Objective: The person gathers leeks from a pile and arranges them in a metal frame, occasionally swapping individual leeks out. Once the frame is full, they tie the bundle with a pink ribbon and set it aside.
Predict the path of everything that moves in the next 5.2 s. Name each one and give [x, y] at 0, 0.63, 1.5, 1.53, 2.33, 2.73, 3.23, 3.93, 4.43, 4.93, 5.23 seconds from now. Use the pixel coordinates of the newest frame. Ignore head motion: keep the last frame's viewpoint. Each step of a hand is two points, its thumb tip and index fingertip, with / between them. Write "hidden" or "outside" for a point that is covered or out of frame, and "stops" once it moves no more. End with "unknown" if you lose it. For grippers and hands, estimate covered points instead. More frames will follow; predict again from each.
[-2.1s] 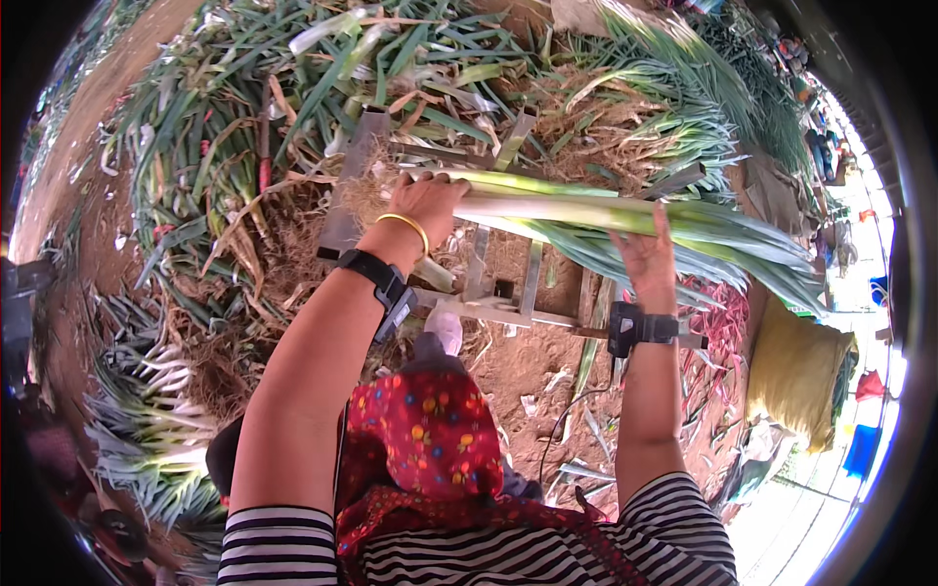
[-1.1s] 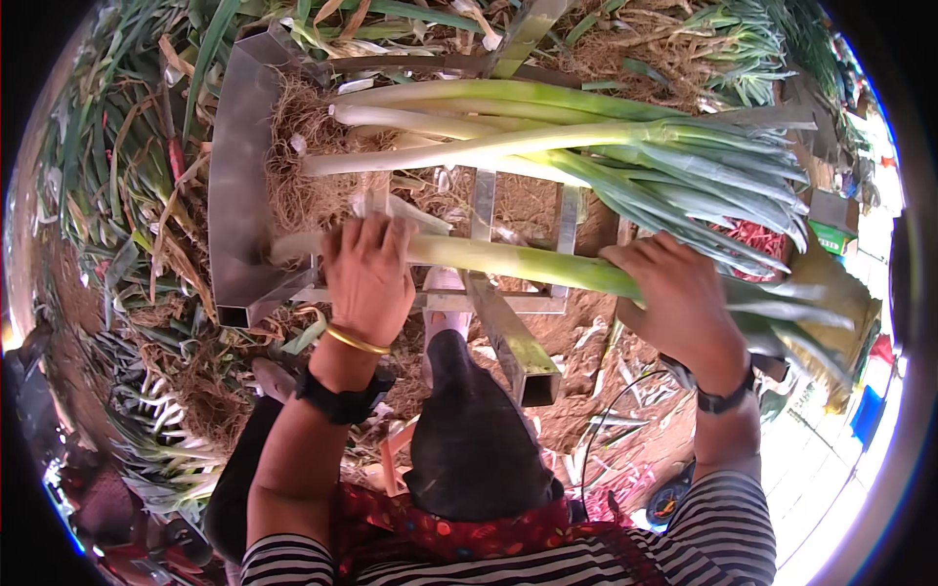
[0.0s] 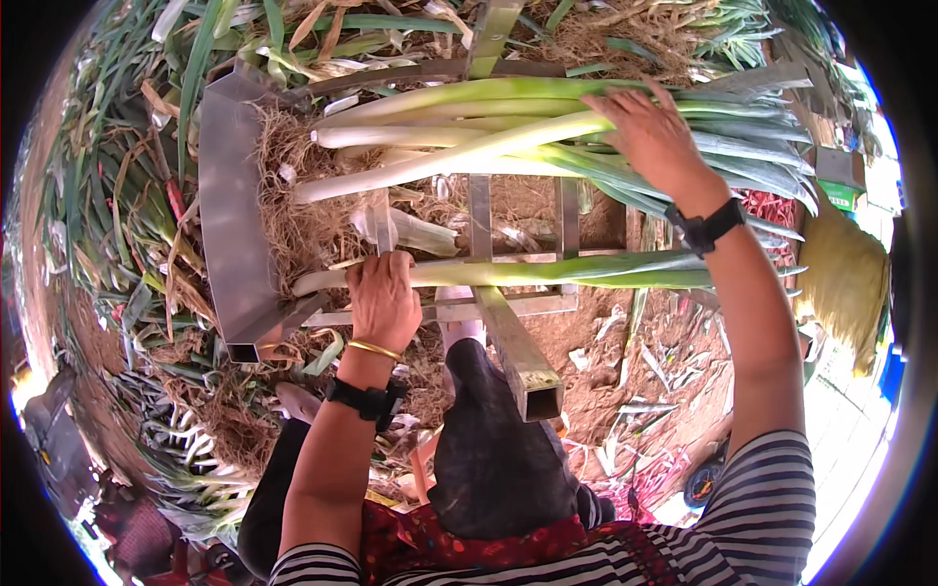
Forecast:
leek with roots: [535, 272] [519, 269] [523, 272] [520, 273] [510, 274] [509, 270] [526, 274] stops
leek with roots: [550, 130] [517, 233] [521, 248] [517, 249] [503, 248] [503, 244] [514, 256] stops
leek with roots: hidden [523, 152] [528, 159] [523, 160] [589, 91] [511, 193] [523, 235] [538, 237] [524, 234] stops
leek with roots: hidden hidden hidden hidden [549, 180] [549, 180] [549, 180] [595, 203] [560, 124] [507, 195] [532, 197]
left hand: [405, 284]/[408, 261] [410, 238]/[398, 220] [404, 258]/[396, 248] [405, 258]/[396, 248] [403, 258]/[395, 248] [407, 260]/[394, 244] [420, 248]/[400, 222] [429, 250]/[403, 226] [423, 247]/[399, 232] [419, 246]/[394, 227] [433, 221]/[408, 196]
right hand: [612, 128]/[592, 96] [601, 243]/[592, 214] [608, 191]/[584, 145] [611, 195]/[585, 150] [642, 184]/[631, 116] [552, 220]/[540, 182] [566, 262]/[551, 207] [628, 206]/[614, 182] [627, 174]/[625, 133] [523, 210]/[507, 172] [565, 213]/[567, 176]

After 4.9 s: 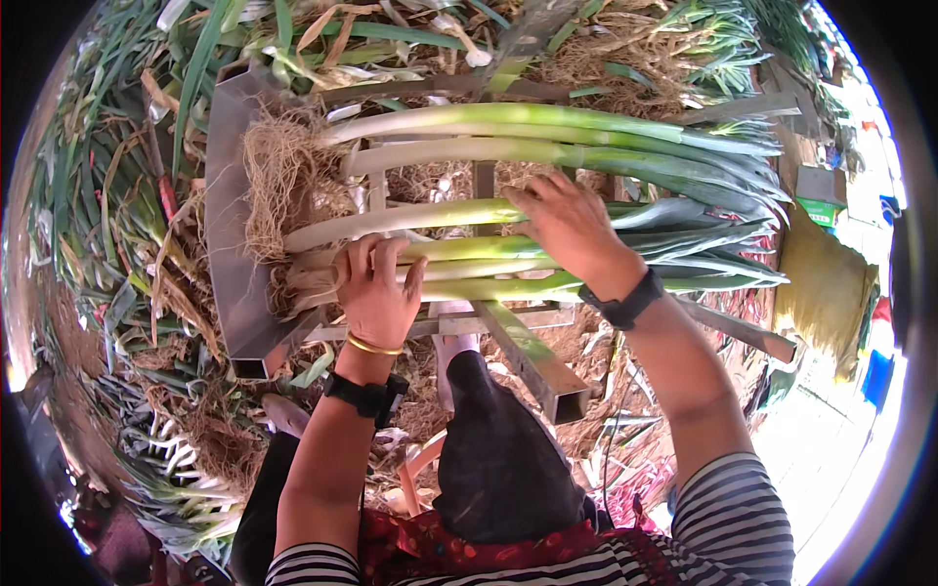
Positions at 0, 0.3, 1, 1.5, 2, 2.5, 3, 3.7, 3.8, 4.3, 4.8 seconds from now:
leek with roots: [513, 211] [538, 214] [532, 230] [520, 225] stops
leek with roots: [557, 152] [557, 152] [564, 164] [532, 183] [530, 206] [532, 204] [520, 200] stops
leek with roots: [542, 114] [542, 114] [542, 114] [542, 114] [542, 114] [542, 114] [502, 164] [527, 180] [529, 175] [537, 177] [519, 178]
leek with roots: hidden hidden hidden hidden hidden hidden [548, 135] [548, 135] [564, 126] [584, 125] [553, 130]
left hand: [425, 258]/[401, 238] [439, 234]/[414, 207] [444, 249]/[420, 220] [434, 243]/[401, 208] [405, 216]/[379, 198] [404, 215]/[377, 200] [401, 214]/[373, 190] [396, 213]/[374, 165] stops
right hand: [527, 226]/[513, 188] [568, 230]/[570, 194] [606, 181]/[594, 151] [573, 205]/[562, 174] [565, 221]/[561, 198] [572, 175]/[568, 146] [607, 170]/[581, 135] [601, 206]/[599, 160] [606, 203]/[607, 153] [621, 169]/[618, 141] [601, 152]/[587, 117]

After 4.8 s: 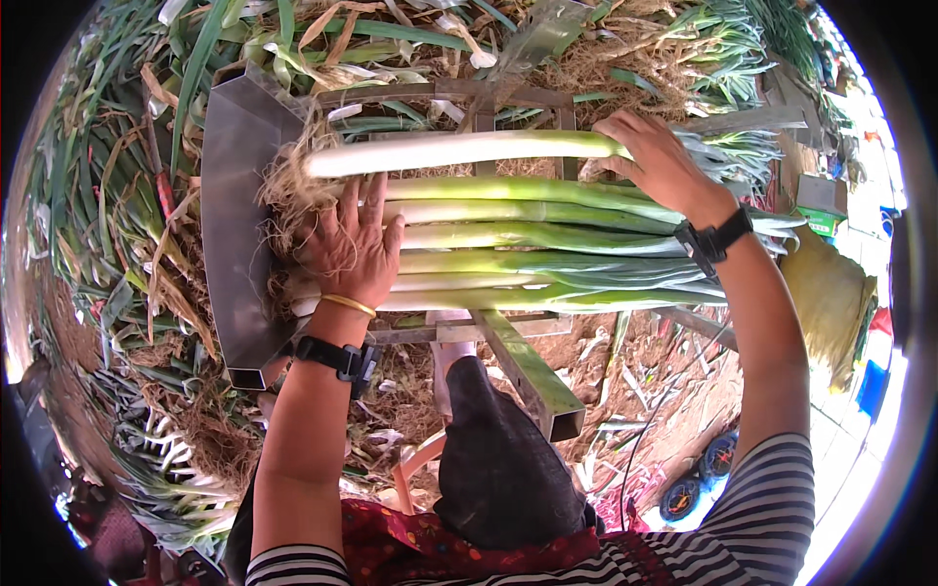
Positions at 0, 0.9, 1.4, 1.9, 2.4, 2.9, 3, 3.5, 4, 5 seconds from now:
leek with roots: [528, 189] [552, 145] [510, 124] [510, 124] [510, 124] [534, 122] [523, 139] [518, 170] [480, 161] hidden
leek with roots: [564, 144] [592, 173] [692, 138] [508, 171] [527, 197] [531, 190] [531, 190] [531, 190] hidden hidden
left hand: [397, 220]/[380, 172] [392, 168]/[367, 160] [359, 171]/[342, 141] [367, 184]/[333, 150] [409, 208]/[382, 182] [410, 199]/[381, 168] [407, 200]/[375, 168] [401, 193]/[373, 147] [271, 495]/[254, 444] [322, 450]/[331, 472]
right hand: [610, 161]/[597, 126] [679, 214]/[674, 157] [772, 226]/[771, 198] [525, 174]/[526, 156] [596, 200]/[598, 181] [574, 135]/[563, 105] [568, 146]/[556, 118] [552, 197]/[541, 153] [572, 170]/[563, 124] [621, 435]/[639, 373]

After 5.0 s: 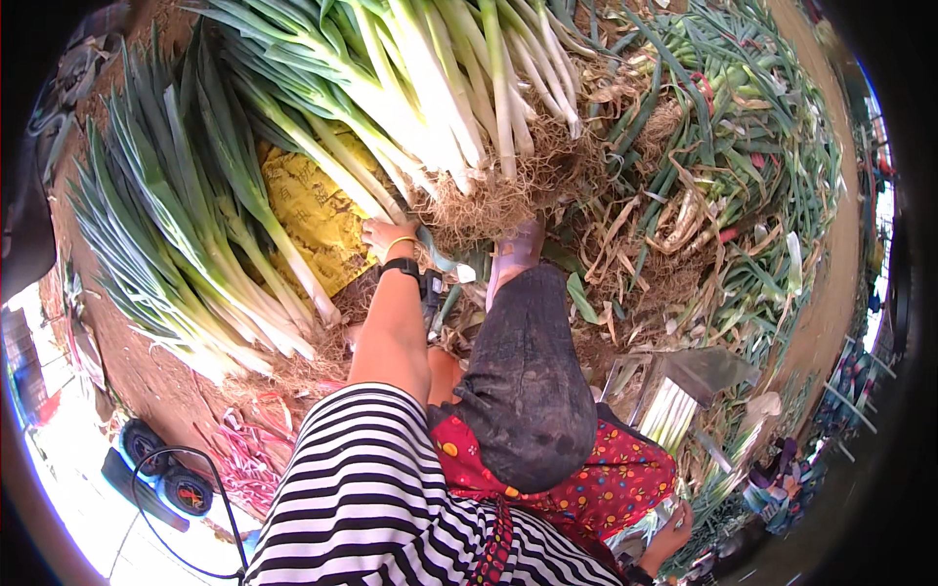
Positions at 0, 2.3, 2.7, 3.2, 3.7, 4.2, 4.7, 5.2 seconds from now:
long white leek: hidden hidden outside [653, 509] [647, 456] [661, 458] [646, 439] [657, 446]
leek with roots: hidden hidden outside [612, 508] [621, 458] [625, 457] [644, 462] [661, 470]
leek with roots: hidden hidden outside [602, 515] [612, 480] stops
left hand: [416, 224]/[370, 220] outside outside [656, 508]/[644, 499] [678, 387]/[677, 384] [709, 372]/[713, 374] [660, 436]/[669, 429] [659, 447]/[673, 438]

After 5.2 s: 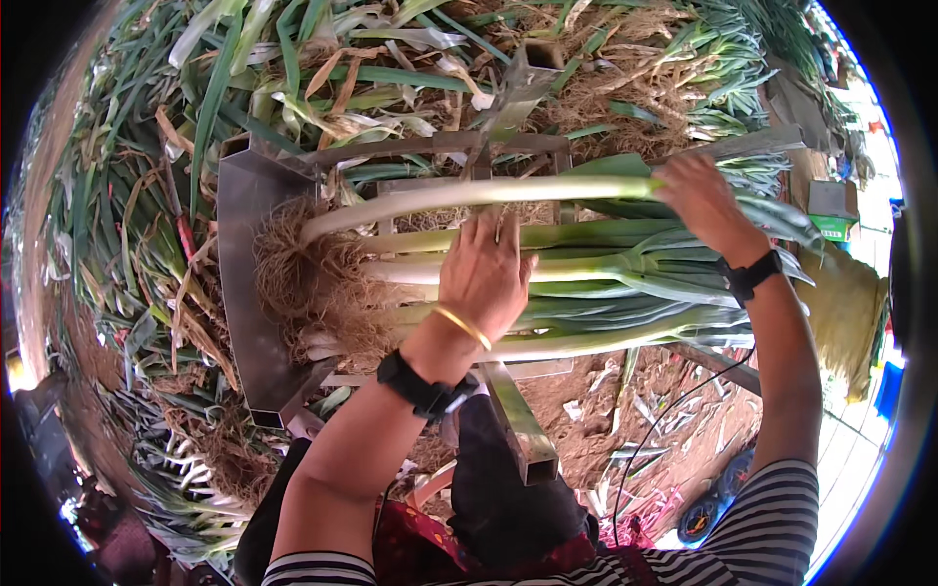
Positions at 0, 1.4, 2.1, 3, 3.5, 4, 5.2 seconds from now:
leek with roots: [534, 194] [534, 194] [534, 194] [519, 198] [513, 211] [523, 232] [523, 232]
long white leek: [564, 188] [563, 160] [632, 291] [553, 356] stops
leek with roots: [579, 270] [579, 270] hidden [530, 166] [531, 163] [526, 186] [509, 199]
left hand: [528, 256]/[513, 211] [465, 244]/[441, 192] [463, 296]/[445, 263] [483, 211]/[472, 178] [487, 216]/[492, 193] [469, 221]/[461, 187] [368, 269]/[322, 228]
right hand: [659, 199]/[655, 182] [641, 169]/[633, 146] [728, 280]/[727, 257] [598, 181]/[561, 137] [579, 174]/[566, 143] [535, 197]/[530, 169] [520, 208]/[520, 176]

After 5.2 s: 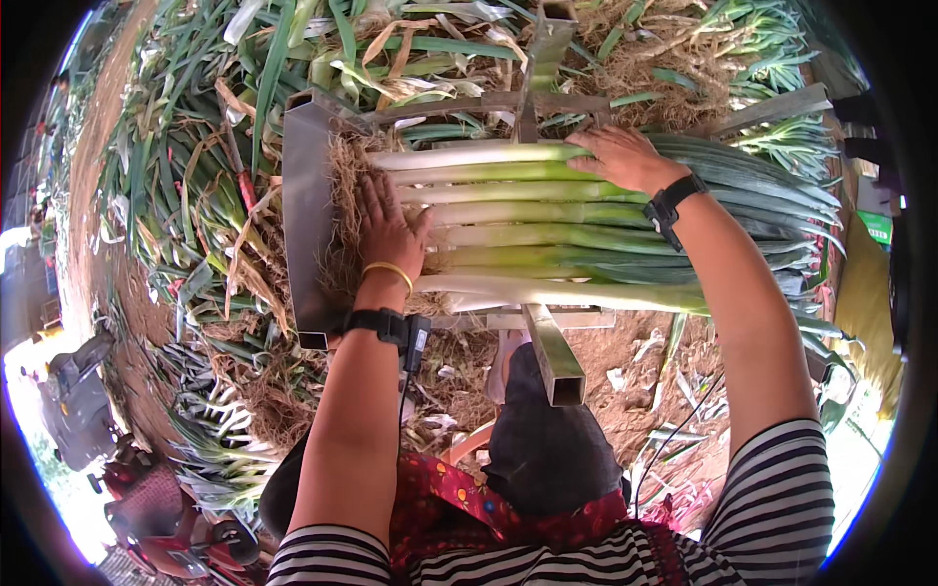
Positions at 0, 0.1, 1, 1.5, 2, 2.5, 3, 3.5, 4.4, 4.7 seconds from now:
leek with roots: [557, 171] [557, 171] [557, 171] [557, 171] [557, 171] [584, 142] [583, 161] [576, 167] stops
long white leek: [586, 293] [586, 293] [586, 293] [586, 293] [586, 293] [586, 293] [586, 293] [586, 293] [658, 194] [656, 105]
leek with roots: [564, 151] [565, 150] [560, 140] [567, 153] [578, 105] [584, 109] [588, 139] [573, 154] [587, 150] [584, 153]
left hand: [428, 211]/[385, 171] [422, 225]/[393, 189] [416, 181]/[411, 178] [457, 174]/[439, 140] [436, 140]/[433, 114] [458, 150]/[454, 126] [493, 176]/[491, 152] [479, 177]/[457, 141] [472, 182]/[461, 148] [467, 190]/[459, 156]
right hand: [575, 160]/[575, 132] [579, 163]/[580, 137] [577, 151]/[577, 128] [575, 156]/[570, 139] [603, 120]/[594, 84] [624, 119]/[605, 90] [619, 146]/[618, 122] [599, 159]/[598, 139] [776, 216]/[755, 176] [748, 130]/[734, 97]

